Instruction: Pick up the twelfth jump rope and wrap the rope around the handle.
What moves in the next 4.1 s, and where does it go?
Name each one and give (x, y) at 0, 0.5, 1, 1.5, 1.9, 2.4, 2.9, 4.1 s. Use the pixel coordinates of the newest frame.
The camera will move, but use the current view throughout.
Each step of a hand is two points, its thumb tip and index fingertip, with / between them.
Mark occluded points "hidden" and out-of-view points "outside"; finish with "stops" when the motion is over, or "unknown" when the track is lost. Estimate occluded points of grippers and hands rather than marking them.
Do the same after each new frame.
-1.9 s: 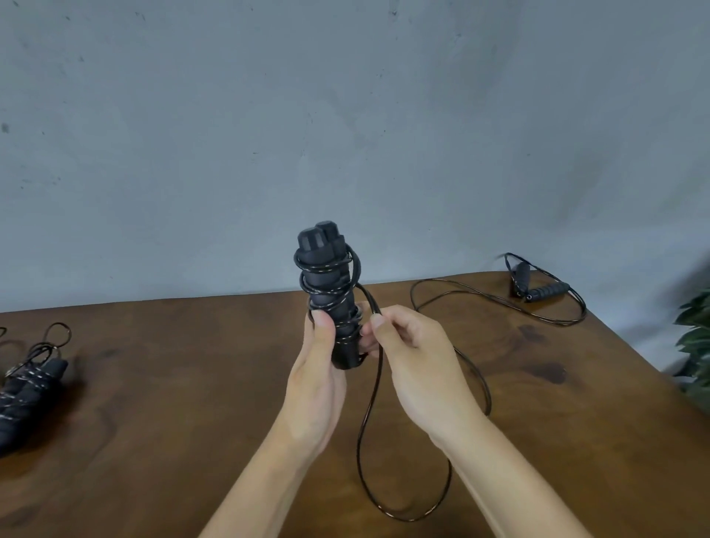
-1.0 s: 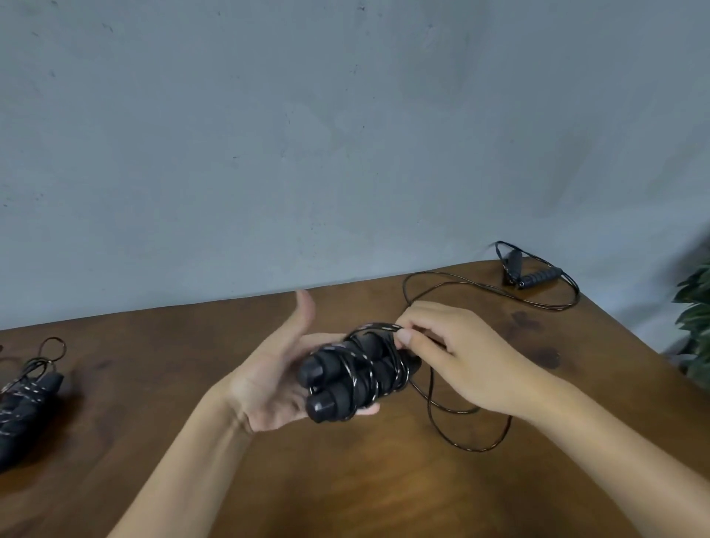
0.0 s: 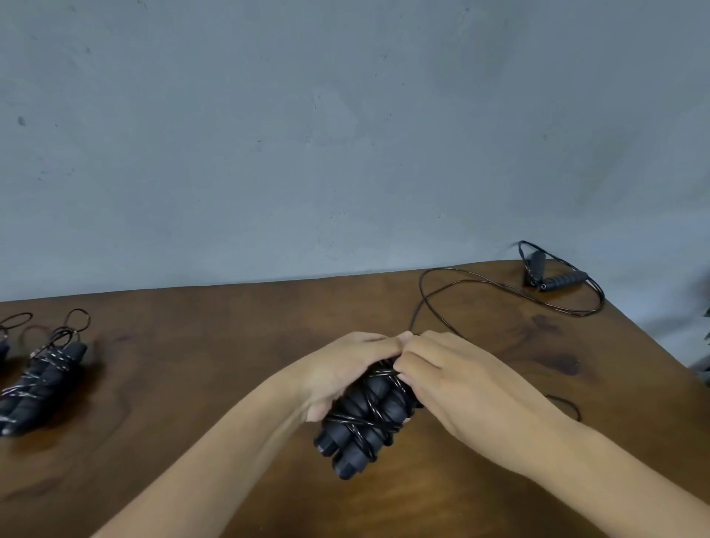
black jump rope with foam handles: (371, 413) (380, 413) (373, 397) (379, 374) (396, 381) (411, 367) (387, 357) (395, 391)
left hand: (418, 344)/(414, 373) (407, 325)/(414, 365) (396, 311)/(396, 346) (388, 294)/(398, 317) (408, 301)/(424, 319) (424, 311)/(442, 323) (414, 321)/(401, 335) (442, 346)/(431, 342)
right hand: (430, 386)/(418, 390) (430, 374)/(407, 372) (405, 352)/(414, 365) (427, 316)/(446, 339) (435, 321)/(413, 305) (451, 311)/(434, 298) (475, 359)/(445, 354) (415, 315)/(408, 309)

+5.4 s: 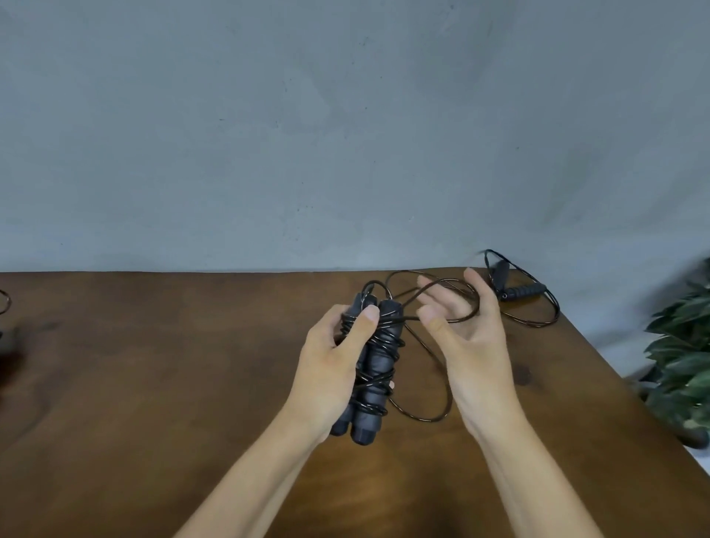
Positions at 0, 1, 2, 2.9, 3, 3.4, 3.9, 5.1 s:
black jump rope with foam handles: (371, 366) (476, 369) (505, 351) (517, 360) (517, 366) (507, 374) (489, 376) (271, 422)
left hand: (374, 307)/(381, 319) (484, 316)/(480, 329) (540, 309)/(522, 310) (549, 326)/(525, 324) (559, 336)/(533, 340) (555, 344)/(529, 348) (538, 319)/(517, 335) (304, 373)/(279, 389)
right hand: (423, 308)/(463, 266) (552, 307)/(536, 296) (547, 314)/(548, 310) (566, 292)/(557, 301) (543, 307)/(537, 309) (541, 282)/(535, 277) (545, 274)/(539, 267) (310, 320)/(294, 324)

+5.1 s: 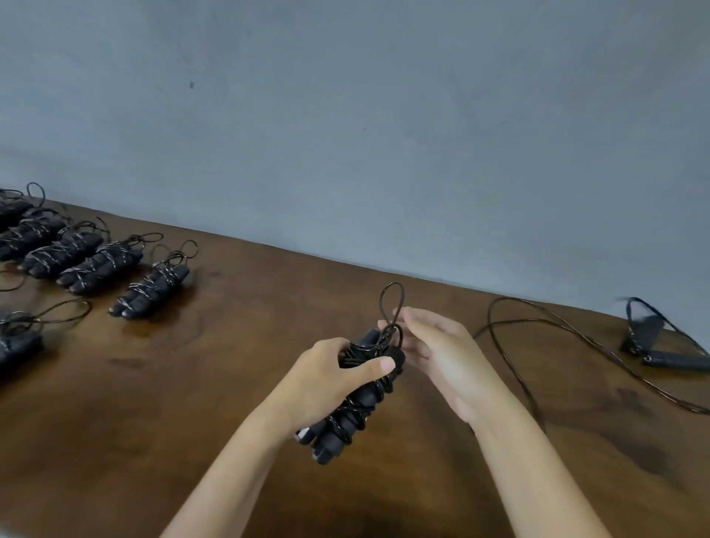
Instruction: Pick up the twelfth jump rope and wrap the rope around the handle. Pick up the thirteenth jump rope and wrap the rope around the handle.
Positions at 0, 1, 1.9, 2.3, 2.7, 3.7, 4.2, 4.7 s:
black jump rope with foam handles: (353, 394) (65, 402) (27, 415) (27, 415) hidden hidden hidden hidden
black jump rope with foam handles: (657, 347) (657, 347) (657, 347) (657, 347) (657, 347) (659, 342) (661, 338) (646, 320)
left hand: (391, 358)/(365, 367) (81, 361)/(53, 384) (91, 319)/(96, 314) (238, 321)/(240, 325) (413, 339)/(407, 348) (583, 330)/(573, 338) (574, 329)/(564, 336) (611, 331)/(594, 338)
right hand: (406, 314)/(391, 314) (143, 337)/(135, 337) (165, 341)/(157, 339) (298, 339)/(288, 337) (470, 364)/(457, 361) (647, 321)/(690, 345) (648, 332)/(662, 348) (655, 312)/(632, 313)

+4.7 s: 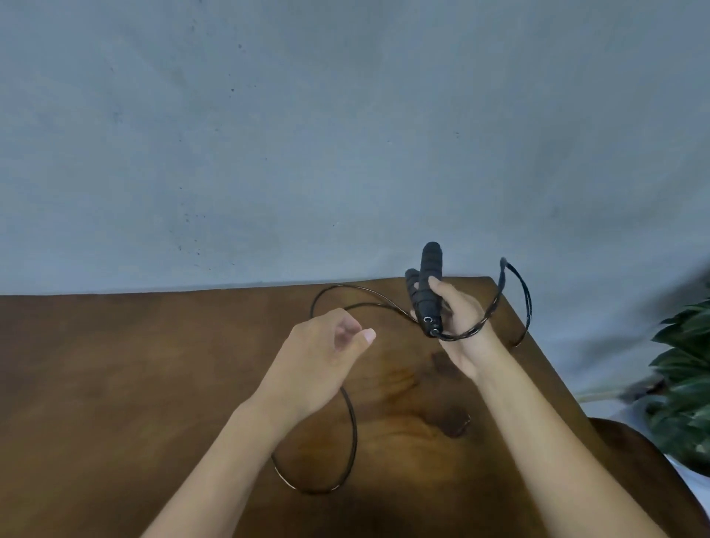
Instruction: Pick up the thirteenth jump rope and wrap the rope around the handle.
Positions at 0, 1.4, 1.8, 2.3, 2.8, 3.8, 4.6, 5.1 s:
black jump rope with foam handles: (426, 291) (274, 293) (352, 352) (487, 436) (512, 442) (454, 427) (442, 465) (246, 321)
left hand: (370, 327)/(364, 334) (327, 261)/(316, 277) (403, 302)/(373, 305) (423, 362)/(444, 369) (445, 379)/(443, 382) (441, 357)/(477, 363) (465, 421)/(468, 410) (330, 310)/(335, 321)
right hand: (429, 283)/(416, 285) (356, 435)/(336, 430) (420, 297)/(404, 306) (445, 300)/(427, 319) (449, 310)/(428, 314) (405, 297)/(382, 270) (387, 312)/(372, 301) (338, 470)/(307, 472)

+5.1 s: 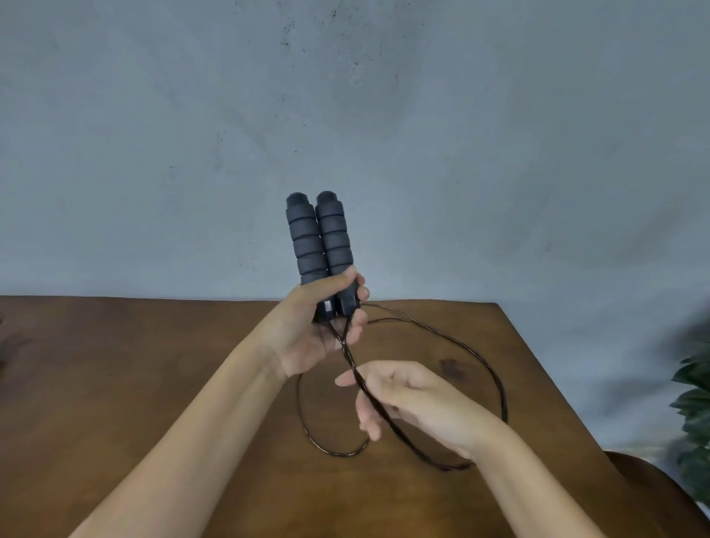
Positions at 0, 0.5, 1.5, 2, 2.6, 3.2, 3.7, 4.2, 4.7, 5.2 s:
black jump rope with foam handles: (323, 256) (323, 277) (431, 339) (445, 346) (353, 294) (308, 293) (318, 292) (362, 329) (370, 347) (372, 323)
left hand: (360, 275)/(363, 284) (356, 291)/(352, 311) (451, 342)/(443, 383) (446, 391)/(431, 404) (377, 316)/(383, 317) (311, 282)/(334, 306) (302, 270)/(337, 314) (346, 301)/(377, 364) (382, 349)/(363, 373) (374, 336)/(372, 377)
right hand: (362, 375)/(340, 388) (416, 316)/(410, 318) (360, 301)/(359, 283) (383, 319)/(385, 320) (397, 327)/(371, 320) (383, 329)/(367, 318) (364, 331)/(329, 310) (344, 285)/(346, 290) (342, 305)/(348, 304) (381, 297)/(382, 303)

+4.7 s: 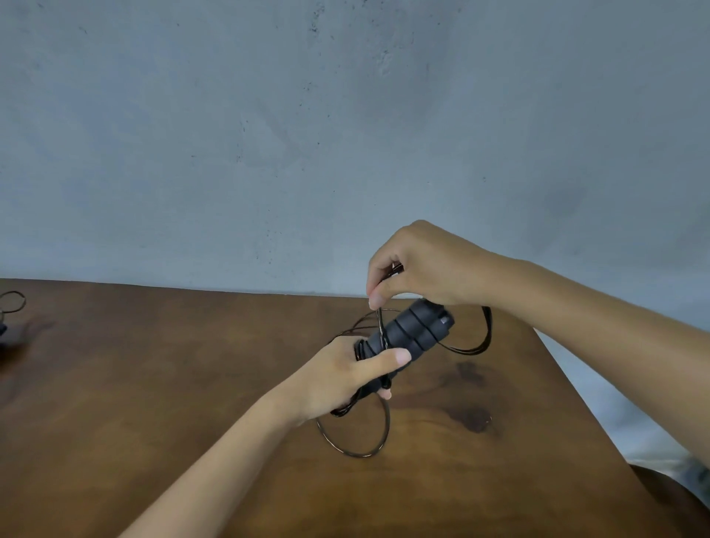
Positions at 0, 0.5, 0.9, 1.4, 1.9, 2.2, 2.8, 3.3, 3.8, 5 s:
black jump rope with foam handles: (394, 349) (397, 325) (346, 320) (246, 328) (229, 360) (217, 399) (190, 394) (172, 338) (147, 339) (137, 349)
left hand: (407, 352)/(385, 376) (402, 340)/(396, 381) (349, 315)/(372, 342) (250, 321)/(274, 354) (254, 381)/(223, 384) (238, 430)/(209, 420) (170, 418)/(169, 423) (160, 330)/(192, 362) (165, 332)/(189, 360) (119, 381)/(141, 395)
right hand: (367, 305)/(373, 304) (404, 297)/(407, 303) (376, 316)/(374, 341) (293, 349)/(287, 337) (249, 374)/(247, 358) (242, 372)/(232, 388) (217, 352)/(229, 366) (220, 323)/(230, 342) (202, 309)/(199, 326) (167, 282)/(167, 297)

